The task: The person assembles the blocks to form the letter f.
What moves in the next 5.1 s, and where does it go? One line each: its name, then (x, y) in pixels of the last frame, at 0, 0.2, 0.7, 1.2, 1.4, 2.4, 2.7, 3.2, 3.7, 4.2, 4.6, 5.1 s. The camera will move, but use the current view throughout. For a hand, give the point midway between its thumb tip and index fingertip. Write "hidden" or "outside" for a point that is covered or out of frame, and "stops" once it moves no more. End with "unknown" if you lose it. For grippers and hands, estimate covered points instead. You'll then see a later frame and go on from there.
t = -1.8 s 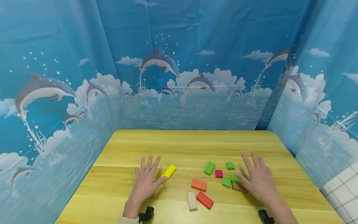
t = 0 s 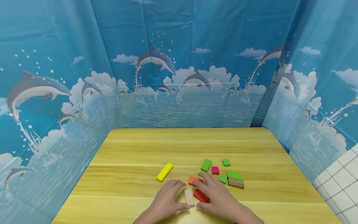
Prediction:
long yellow block: (165, 172) (165, 172) (165, 172) (165, 172) (165, 172) (165, 172) (165, 172) (166, 172) (169, 173) (173, 175) (181, 177) (186, 176)
left hand: (194, 195) (195, 198) (195, 200) (199, 202) (198, 199) (168, 170) (168, 172) (172, 172) (176, 173) (181, 174) (188, 176) (193, 177)
right hand: (198, 194) (196, 196) (195, 199) (198, 201) (198, 202) (198, 201) stops

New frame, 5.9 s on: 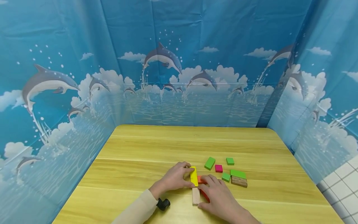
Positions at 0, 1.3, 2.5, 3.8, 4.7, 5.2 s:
long yellow block: (194, 177) (195, 176) (196, 180) (194, 187) stops
red rectangular block: (205, 195) (207, 191) (209, 195) (206, 187) (203, 179) (199, 174)
left hand: (200, 177) (201, 177) (203, 183) (201, 192) (202, 195) (201, 197)
right hand: (203, 196) (206, 193) (212, 196) (212, 188) (208, 180) (205, 173)

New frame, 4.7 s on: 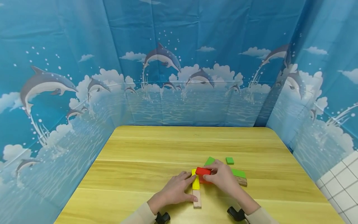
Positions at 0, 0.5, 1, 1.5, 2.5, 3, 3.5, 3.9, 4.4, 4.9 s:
red rectangular block: (204, 172) (199, 167) (198, 162) (195, 162) (192, 166) stops
right hand: (208, 173) (206, 167) (205, 158) (202, 157) (198, 162) (198, 162) (198, 162) (201, 162) (205, 170) (208, 182)

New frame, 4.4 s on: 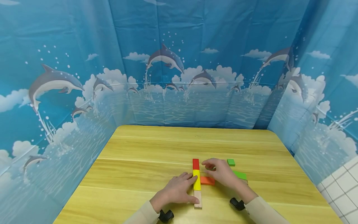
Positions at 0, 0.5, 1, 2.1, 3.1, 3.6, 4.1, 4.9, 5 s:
orange rectangular block: (208, 180) (208, 180) (208, 181) (200, 159) (188, 159) stops
right hand: (208, 168) (211, 180) (213, 181) (205, 160) (193, 158) stops

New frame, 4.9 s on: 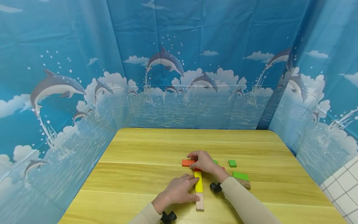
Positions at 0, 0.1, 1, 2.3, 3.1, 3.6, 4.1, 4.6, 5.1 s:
dark brown wood-grain block: (244, 184) (244, 184) hidden (239, 184) (240, 187) (240, 183) (236, 176) (227, 171) (216, 165)
left hand: (205, 189) (205, 189) (204, 179) (205, 180) unknown
right hand: (193, 162) (194, 161) (211, 157) (238, 183) (243, 187) (242, 184) (238, 177) (228, 171) (218, 166)

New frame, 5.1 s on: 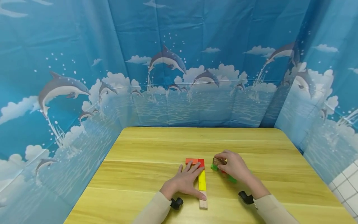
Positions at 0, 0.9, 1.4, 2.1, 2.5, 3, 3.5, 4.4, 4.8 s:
dark brown wood-grain block: (219, 161) (208, 157) (206, 158) (208, 160) stops
right hand: (221, 162) (210, 157) (209, 158) (213, 161) (213, 161) (215, 157) (224, 157) (223, 163) (223, 162)

